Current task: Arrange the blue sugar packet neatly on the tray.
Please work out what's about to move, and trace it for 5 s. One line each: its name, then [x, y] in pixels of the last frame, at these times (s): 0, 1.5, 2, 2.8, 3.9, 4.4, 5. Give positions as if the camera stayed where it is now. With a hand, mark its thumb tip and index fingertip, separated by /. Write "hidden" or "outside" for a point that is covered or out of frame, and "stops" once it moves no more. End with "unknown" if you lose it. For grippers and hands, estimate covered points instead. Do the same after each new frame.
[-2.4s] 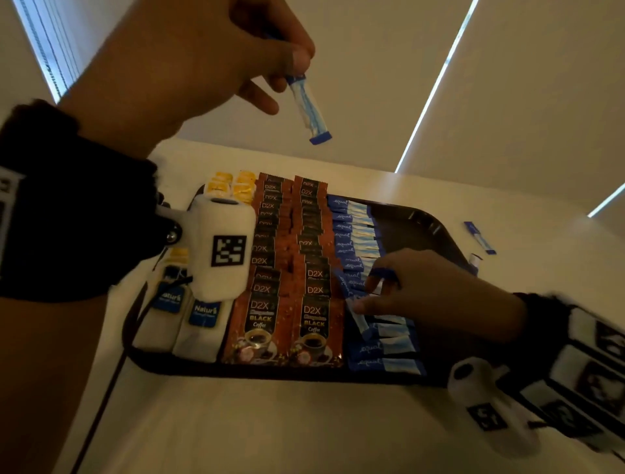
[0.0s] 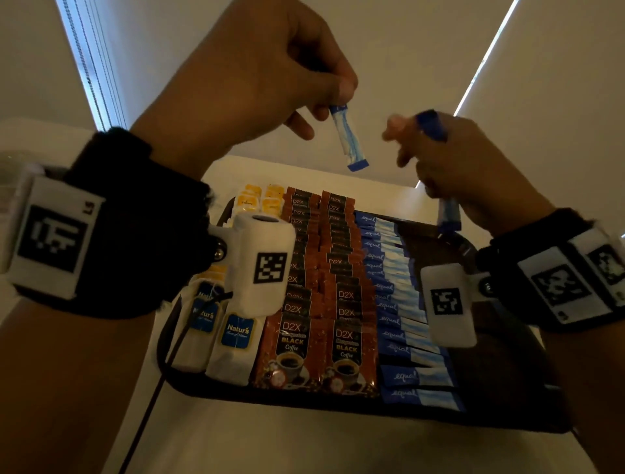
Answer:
blue sugar packet: hidden [391, 216] [385, 204] [385, 178] [406, 137] [418, 260] [391, 274]
bunch of blue sugar packets: hidden [414, 177] [439, 178] [449, 164] [493, 166] [486, 250] [432, 250]
blue sugar packet: hidden [433, 156] [417, 118] [394, 157] [415, 112] [420, 248] [393, 266]

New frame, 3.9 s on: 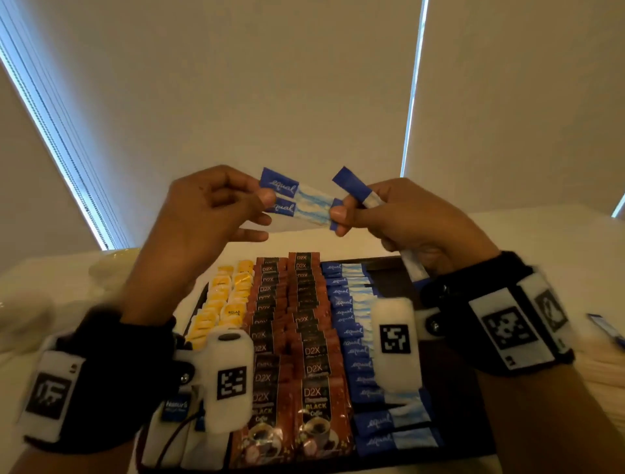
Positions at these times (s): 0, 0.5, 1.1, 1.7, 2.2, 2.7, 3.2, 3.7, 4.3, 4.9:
blue sugar packet: [301, 212] [371, 300] [359, 316] hidden hidden hidden hidden hidden hidden hidden
bunch of blue sugar packets: [379, 215] [427, 275] [388, 284] [333, 293] [266, 265] [344, 241] [325, 226] [307, 200] [314, 239] [309, 217]
blue sugar packet: [301, 193] [370, 289] [358, 308] hidden hidden hidden hidden hidden hidden hidden
left hand: [270, 191]/[269, 187] [132, 231]/[151, 239] unknown
right hand: [329, 210]/[339, 227] [393, 291]/[410, 302] [376, 310]/[395, 316] [317, 210]/[284, 284] [270, 238]/[258, 246] [377, 222]/[357, 151] [339, 217]/[343, 147] [316, 195]/[302, 188] [312, 254]/[312, 244] [339, 201]/[331, 193]

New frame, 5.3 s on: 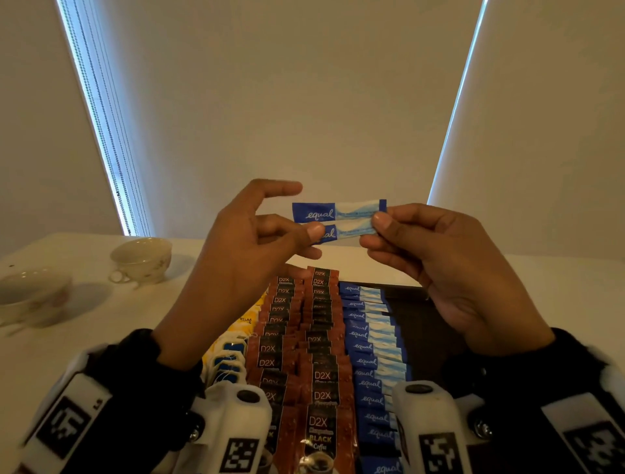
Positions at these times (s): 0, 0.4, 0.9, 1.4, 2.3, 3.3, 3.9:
bunch of blue sugar packets: [340, 220] [334, 224] [340, 225] [387, 302] [378, 367] hidden hidden
left hand: [320, 223]/[310, 190] [307, 228]/[313, 224] [315, 230]/[315, 224] [271, 175]/[270, 163] [259, 159]/[257, 148] unknown
right hand: [377, 216]/[372, 214] [373, 213]/[367, 216] [374, 221]/[375, 228] [411, 303]/[417, 314] [402, 357]/[423, 381] unknown

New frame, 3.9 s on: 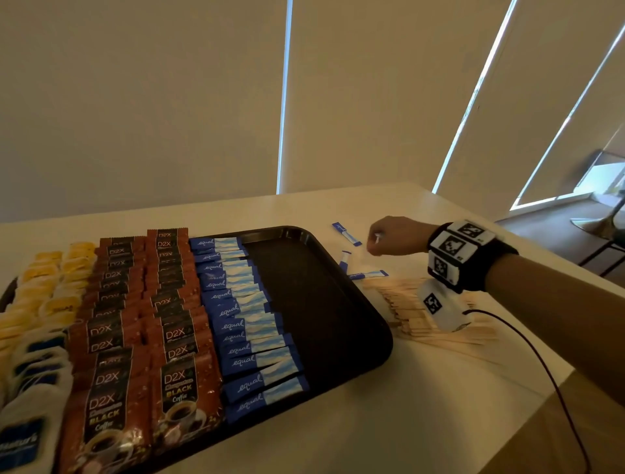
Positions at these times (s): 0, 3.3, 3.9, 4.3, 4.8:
blue sugar packet: [347, 234] hidden [159, 198] [159, 191] [192, 197]
blue sugar packet: [345, 261] hidden [184, 194] [217, 150] [244, 152]
blue sugar packet: [368, 275] hidden [179, 158] hidden hidden

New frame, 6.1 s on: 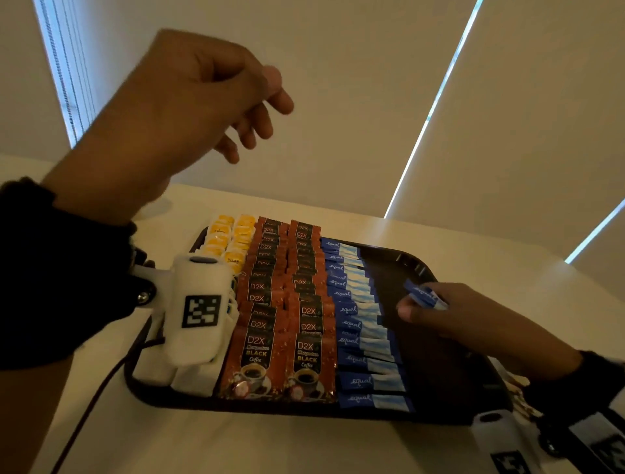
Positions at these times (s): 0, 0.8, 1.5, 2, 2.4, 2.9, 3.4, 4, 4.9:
blue sugar packet: [427, 297] [392, 285] [377, 258] [402, 304] [385, 316] [370, 366] hidden hidden hidden
blue sugar packet: hidden [424, 265] [433, 268] [476, 296] [472, 311] [423, 329] [370, 240] [336, 191] [386, 236]
blue sugar packet: hidden hidden [423, 278] [463, 304] [460, 317] [431, 339] [388, 240] [392, 192] [437, 228]
left hand: [275, 67]/[293, 99] [371, 263]/[362, 261] [394, 263]/[387, 260] [394, 292]/[387, 290] [396, 302]/[391, 295] [345, 177]/[341, 159] [386, 243]/[373, 243] [332, 178]/[331, 171] [303, 137]/[302, 129]
right hand: [396, 310]/[400, 313] [394, 262]/[386, 306] [381, 279]/[394, 304] [438, 304]/[421, 322] [418, 324]/[414, 329] [397, 353]/[406, 363] [348, 245]/[360, 247] [350, 185]/[357, 219] [411, 241]/[413, 247]

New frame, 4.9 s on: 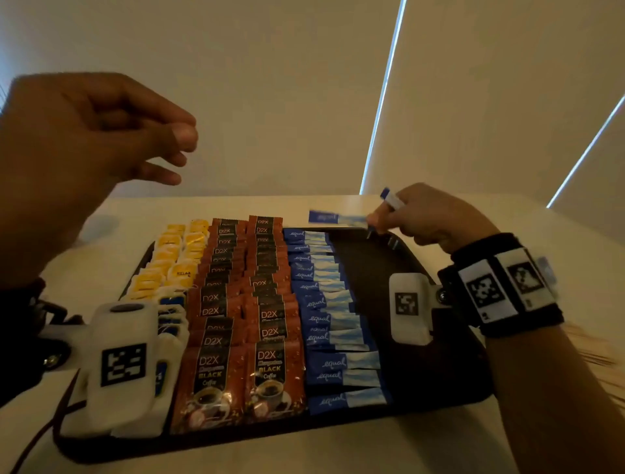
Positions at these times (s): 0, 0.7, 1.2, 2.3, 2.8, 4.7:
blue sugar packet: [341, 219] [307, 249] hidden hidden hidden hidden
blue sugar packet: [393, 200] [338, 217] [279, 229] [303, 204] [327, 217] hidden
left hand: [188, 127]/[194, 116] [214, 155]/[220, 148] [273, 215]/[277, 211] [270, 202]/[268, 206] [196, 121]/[203, 114] unknown
right hand: [368, 219]/[371, 226] [314, 245]/[316, 233] [259, 244]/[253, 195] [321, 204]/[320, 199] [354, 211]/[351, 208] unknown

